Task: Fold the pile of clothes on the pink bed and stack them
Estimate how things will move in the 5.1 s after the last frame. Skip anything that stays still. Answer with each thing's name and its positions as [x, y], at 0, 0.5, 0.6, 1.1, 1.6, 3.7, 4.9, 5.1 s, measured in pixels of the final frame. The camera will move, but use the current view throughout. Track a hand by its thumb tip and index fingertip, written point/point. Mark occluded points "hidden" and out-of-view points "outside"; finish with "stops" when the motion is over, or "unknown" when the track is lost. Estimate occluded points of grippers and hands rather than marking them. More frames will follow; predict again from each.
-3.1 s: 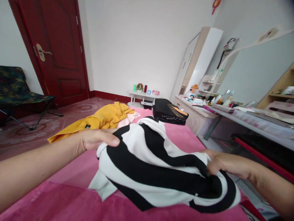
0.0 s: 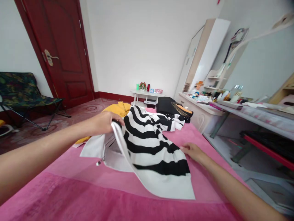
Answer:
black and white striped top: [149, 147] [162, 136] [161, 141] [154, 155] [148, 146] [157, 145] [153, 140] [152, 141]
left hand: [115, 127]/[124, 126] [102, 127]/[112, 126] [97, 140]/[104, 142] [134, 129]/[134, 131] [136, 118]/[130, 112] [152, 128]/[147, 118] [151, 123]/[145, 121] [144, 122]/[143, 119]
right hand: [181, 145]/[181, 145] [212, 131]/[215, 131] [223, 138]/[226, 136] [189, 139]/[190, 140] [172, 128]/[174, 123] [197, 121]/[201, 120] [167, 121]/[167, 117] [168, 122]/[168, 117]

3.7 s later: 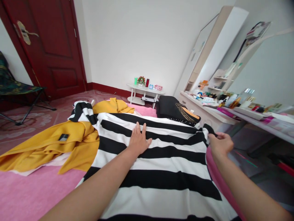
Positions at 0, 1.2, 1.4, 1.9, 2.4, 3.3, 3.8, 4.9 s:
black and white striped top: [156, 160] [152, 154] [151, 158] [149, 158] [146, 158] [145, 177] [149, 187] [147, 186]
left hand: [151, 139]/[145, 124] [150, 132]/[142, 126] [142, 129]/[140, 124] [140, 124]/[137, 116] [141, 117]/[142, 109] [130, 163]/[132, 147] [89, 190]/[98, 164] outside
right hand: [210, 133]/[214, 131] [170, 128]/[169, 122] [172, 129]/[171, 123] [171, 128]/[176, 122] [175, 127]/[173, 127] [168, 154]/[169, 144] [219, 198]/[212, 185] outside

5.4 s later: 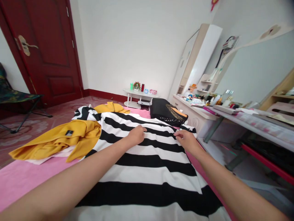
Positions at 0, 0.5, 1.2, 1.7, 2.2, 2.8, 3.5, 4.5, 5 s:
black and white striped top: [145, 160] [146, 158] [146, 154] [144, 154] [145, 152] [146, 150] [146, 154] [142, 153] [138, 153]
left hand: [144, 134]/[146, 131] [145, 134]/[144, 131] [145, 134]/[144, 131] [149, 136]/[146, 129] [150, 136]/[146, 129] [150, 137]/[143, 127] [150, 136]/[143, 129] [145, 131]/[143, 125] [122, 119]/[122, 115]
right hand: [178, 136]/[174, 136] [186, 133]/[188, 126] [179, 125]/[179, 127] [176, 125]/[176, 124] [153, 121]/[151, 118] [149, 124]/[150, 118] [158, 132]/[161, 128] [159, 132]/[161, 128] unknown

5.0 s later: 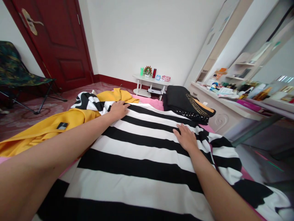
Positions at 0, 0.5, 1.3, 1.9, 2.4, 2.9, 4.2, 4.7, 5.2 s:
black and white striped top: [147, 153] [149, 155] [153, 162] [154, 169] [153, 163] [153, 163] [153, 163] [148, 158] [151, 164]
left hand: [129, 110]/[130, 105] [147, 115]/[148, 110] [143, 143]/[141, 132] [129, 168]/[133, 147] outside outside/[143, 220] [159, 127]/[154, 119] [113, 98]/[110, 92] unknown

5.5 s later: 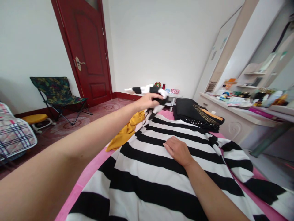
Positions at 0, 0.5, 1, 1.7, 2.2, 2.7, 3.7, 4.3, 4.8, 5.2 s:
black and white striped top: [168, 163] [170, 168] [172, 171] [186, 164] [187, 159] [184, 153] [182, 146] [181, 149] [184, 165] [192, 175]
left hand: [157, 102]/[162, 101] [127, 150]/[127, 143] [108, 191]/[106, 183] [178, 217]/[175, 215] [173, 149]/[168, 138] [166, 143]/[166, 139] [163, 142]/[169, 137] [166, 144]/[172, 144] [161, 134]/[164, 130] [168, 141]/[167, 136]
right hand: [165, 143]/[166, 147] [165, 144]/[162, 145] [162, 129]/[164, 123] [177, 129]/[175, 132] [174, 124]/[171, 123] unknown

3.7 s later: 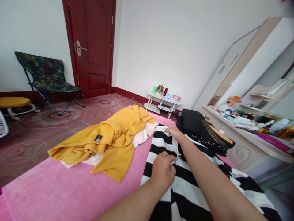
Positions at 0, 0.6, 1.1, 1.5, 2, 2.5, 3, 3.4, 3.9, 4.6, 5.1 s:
black and white striped top: [188, 172] [186, 174] [193, 206] outside outside [215, 216] [200, 200] [208, 214] outside [204, 210] [202, 207]
left hand: [169, 167]/[177, 161] [171, 169]/[178, 170] [166, 155]/[170, 150] [176, 167]/[174, 159] [172, 166]/[173, 167] [171, 159]/[173, 152] [172, 161]/[173, 151] [173, 160]/[174, 152] [165, 145]/[165, 141] [165, 152]/[167, 144] [167, 155]/[169, 148]
right hand: [164, 130]/[166, 132] [163, 131]/[164, 130] [182, 161]/[174, 155] outside unknown

